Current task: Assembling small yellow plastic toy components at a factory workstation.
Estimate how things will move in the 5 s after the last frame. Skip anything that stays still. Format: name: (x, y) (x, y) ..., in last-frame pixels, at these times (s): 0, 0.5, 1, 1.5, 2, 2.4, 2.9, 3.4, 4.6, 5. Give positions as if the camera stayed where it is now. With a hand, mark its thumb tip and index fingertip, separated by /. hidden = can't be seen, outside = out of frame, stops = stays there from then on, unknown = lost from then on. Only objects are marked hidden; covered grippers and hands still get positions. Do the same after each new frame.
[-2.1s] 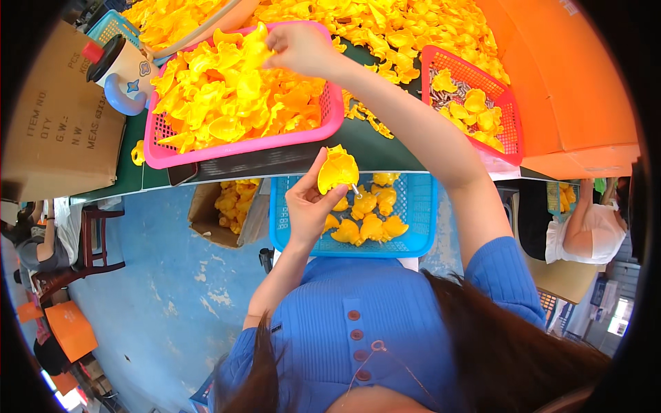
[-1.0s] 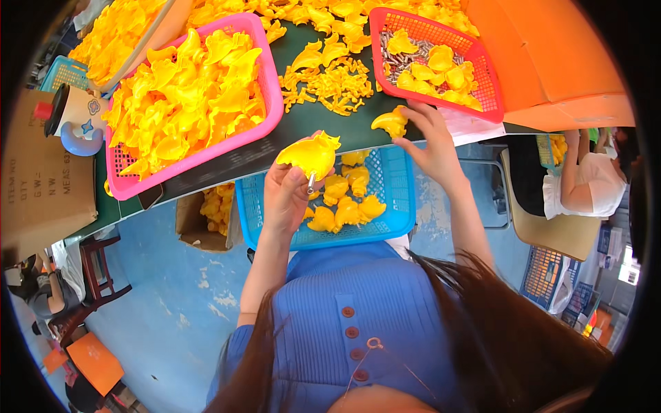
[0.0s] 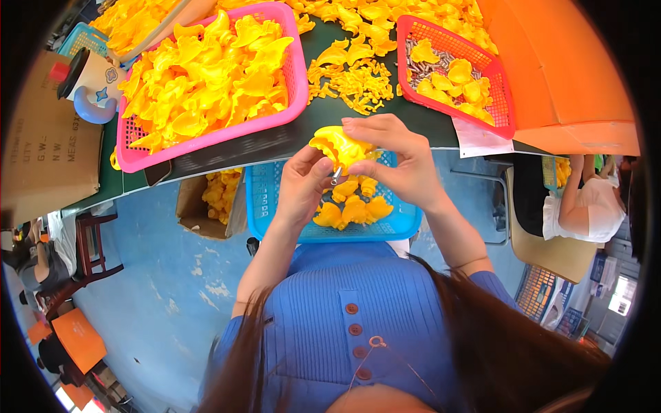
yellow plastic toy shell half: (330, 148) (327, 150) (326, 151) (328, 150) (340, 155) (339, 163) (327, 162) (332, 169) (311, 181) (298, 175)
yellow plastic toy shell half: (348, 142) (343, 147) (341, 148) (341, 148) (346, 146) (344, 154) (337, 152) (339, 158) (316, 176) (303, 170)
small metal pin: (336, 176) (334, 176) (333, 176) (332, 175) (327, 179) (324, 182) (319, 186) (310, 164) hidden hidden
left hand: (327, 159)/(335, 140) (326, 159)/(335, 143) (329, 159)/(336, 137) (330, 159)/(340, 138) (348, 170)/(334, 138) (349, 177)/(333, 138) (311, 147)/(331, 143) (344, 192)/(318, 131) (331, 219)/(346, 202) (322, 224)/(330, 193)
right hand: (355, 172)/(349, 130) (351, 174)/(343, 137) (349, 175)/(340, 142) (348, 175)/(342, 143) (353, 167)/(349, 132) (358, 171)/(349, 136) (349, 177)/(341, 142) (357, 168)/(349, 143) (339, 15)/(349, 13) outside

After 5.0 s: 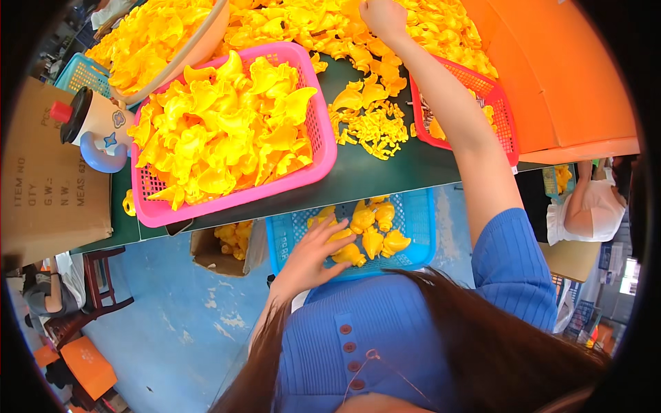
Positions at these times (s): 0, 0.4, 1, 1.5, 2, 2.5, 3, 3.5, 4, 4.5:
yellow plastic toy shell half: hidden (367, 53) (359, 211) (358, 210) (354, 202) (351, 210) (351, 207) (348, 206) (346, 205) (362, 203)
tiny yellow plastic peg: hidden hidden (383, 155) (377, 163) (353, 181) (355, 186) (358, 191) (356, 191) hidden hidden
left hand: (348, 264)/(355, 236) (353, 230)/(357, 202) (341, 208)/(356, 193) (353, 229)/(353, 192) (366, 222)/(337, 182) (348, 238)/(336, 186) (343, 233)/(338, 188) (343, 231)/(335, 185) (335, 229)/(335, 187) (347, 219)/(349, 181)
right hand: (367, 7)/(369, 11) (376, 53)/(383, 59) (386, 164)/(389, 159) (385, 168)/(387, 165) (359, 189)/(358, 182) (367, 193)/(366, 186) (368, 196)/(366, 189) (369, 196)/(361, 187) (381, 198)/(363, 196) (396, 207)/(379, 197)

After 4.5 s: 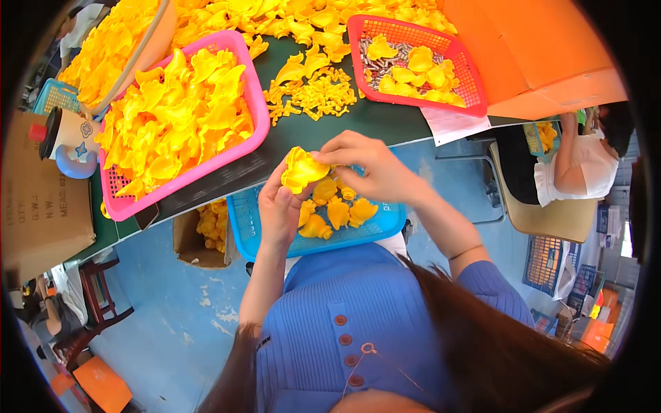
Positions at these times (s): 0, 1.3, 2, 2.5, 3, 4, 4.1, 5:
yellow plastic toy shell half: (303, 169) (302, 187) (299, 186) (299, 174) (294, 180) (301, 176) stops
small metal pin: hidden (311, 157) (313, 160) (323, 161) (322, 168) hidden hidden hidden
left hand: (283, 186)/(292, 151) (267, 204)/(299, 163) (251, 196)/(302, 159) (297, 189)/(298, 150) (289, 193)/(293, 158) (296, 186)/(296, 156) (296, 186)/(296, 156) (304, 186)/(304, 163)
right hand: (341, 169)/(319, 160) (320, 156)/(315, 154) (327, 164)/(321, 160) (337, 159)/(333, 153) (397, 70)/(391, 63) (304, 156)/(295, 151) (303, 157)/(294, 152) (310, 163)/(298, 156)

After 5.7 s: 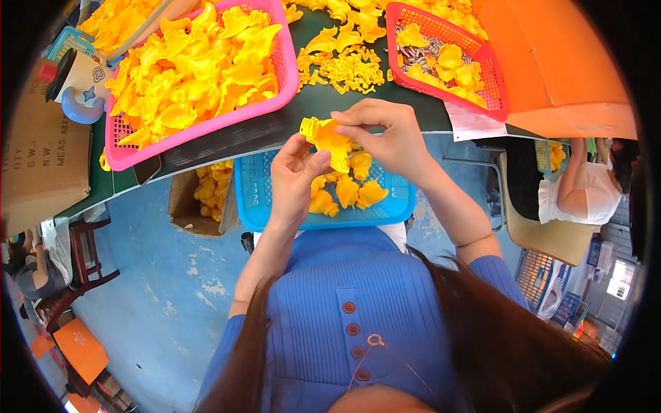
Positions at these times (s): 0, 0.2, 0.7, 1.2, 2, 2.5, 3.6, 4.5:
yellow plastic toy shell half: (329, 141) (333, 140) (306, 135) (285, 140) (321, 135) (323, 144) (328, 162) (330, 163)
small metal pin: hidden hidden hidden (306, 161) (338, 158) (332, 169) (334, 185) (335, 184)
yellow plastic toy shell half: hidden hidden hidden (265, 42) (379, 112) (389, 118) (344, 155) (346, 154)
left hand: (328, 154)/(323, 130) (337, 161)/(303, 118) (323, 159)/(284, 123) (295, 157)/(262, 124) (325, 155)/(305, 119) (313, 154)/(314, 127) (325, 167)/(340, 157) (328, 167)/(341, 156)
right hand: (344, 131)/(337, 117) (346, 127)/(340, 115) (326, 130)/(320, 115) (274, 28)/(280, 24) (368, 113)/(380, 107) (392, 135)/(398, 104) (350, 183)/(342, 143) (350, 183)/(344, 142)

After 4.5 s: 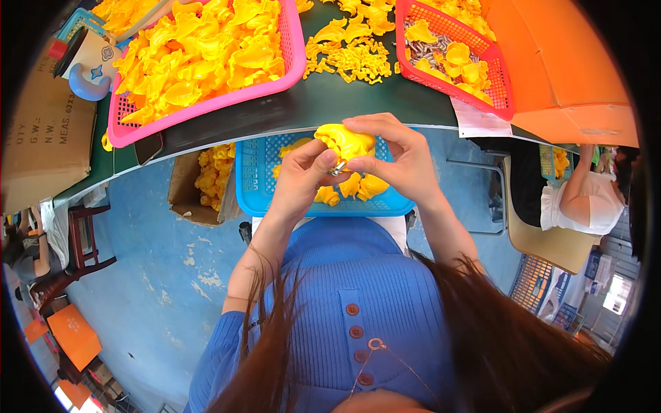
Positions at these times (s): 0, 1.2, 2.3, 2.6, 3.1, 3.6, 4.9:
yellow plastic toy shell half: (334, 147) (334, 148) (347, 149) (347, 160) (343, 164) (341, 158) (317, 176)
small metal pin: (338, 168) (337, 170) (369, 138) (365, 144) (326, 162) (312, 145) hidden
yellow plastic toy shell half: (350, 139) (349, 143) (350, 140) (349, 151) (348, 154) (345, 146) (321, 171)
left hand: (332, 150)/(345, 141) (331, 150)/(344, 145) (343, 158)/(337, 123) (344, 169)/(339, 144) (352, 184)/(346, 136) (336, 170)/(334, 126) (347, 219)/(349, 211)
right hand: (353, 168)/(349, 126) (351, 171)/(347, 134) (359, 167)/(354, 128) (362, 176)/(357, 137) (358, 184)/(360, 140) (362, 176)/(366, 144) outside

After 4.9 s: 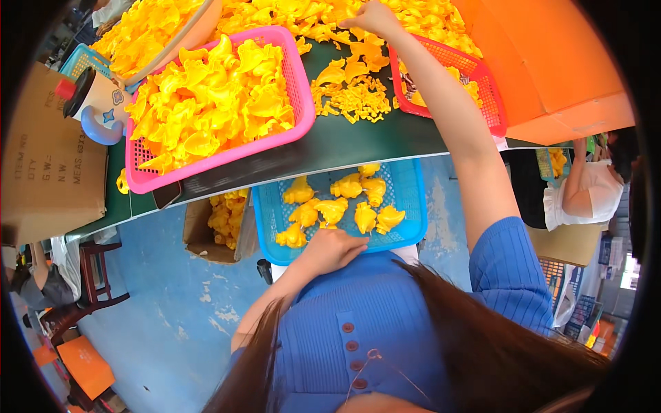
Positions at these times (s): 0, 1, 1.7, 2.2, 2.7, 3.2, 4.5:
yellow plastic toy shell half: hidden (329, 183) (330, 185) (335, 182) (336, 198) stops
tiny yellow plastic peg: hidden (347, 116) (357, 158) (363, 144) (333, 179) (335, 186) hidden
left hand: (362, 251)/(363, 243) (307, 179)/(336, 165) (307, 180)/(337, 167) (329, 189)/(333, 166) (336, 196)/(343, 187) (333, 196)/(343, 190) (332, 186)/(343, 184)
right hand: (345, 23)/(360, 18) (346, 128)/(350, 115) (364, 163)/(361, 156) (366, 148)/(359, 142) (346, 180)/(342, 174) (346, 190)/(340, 183) (353, 208)/(351, 188)

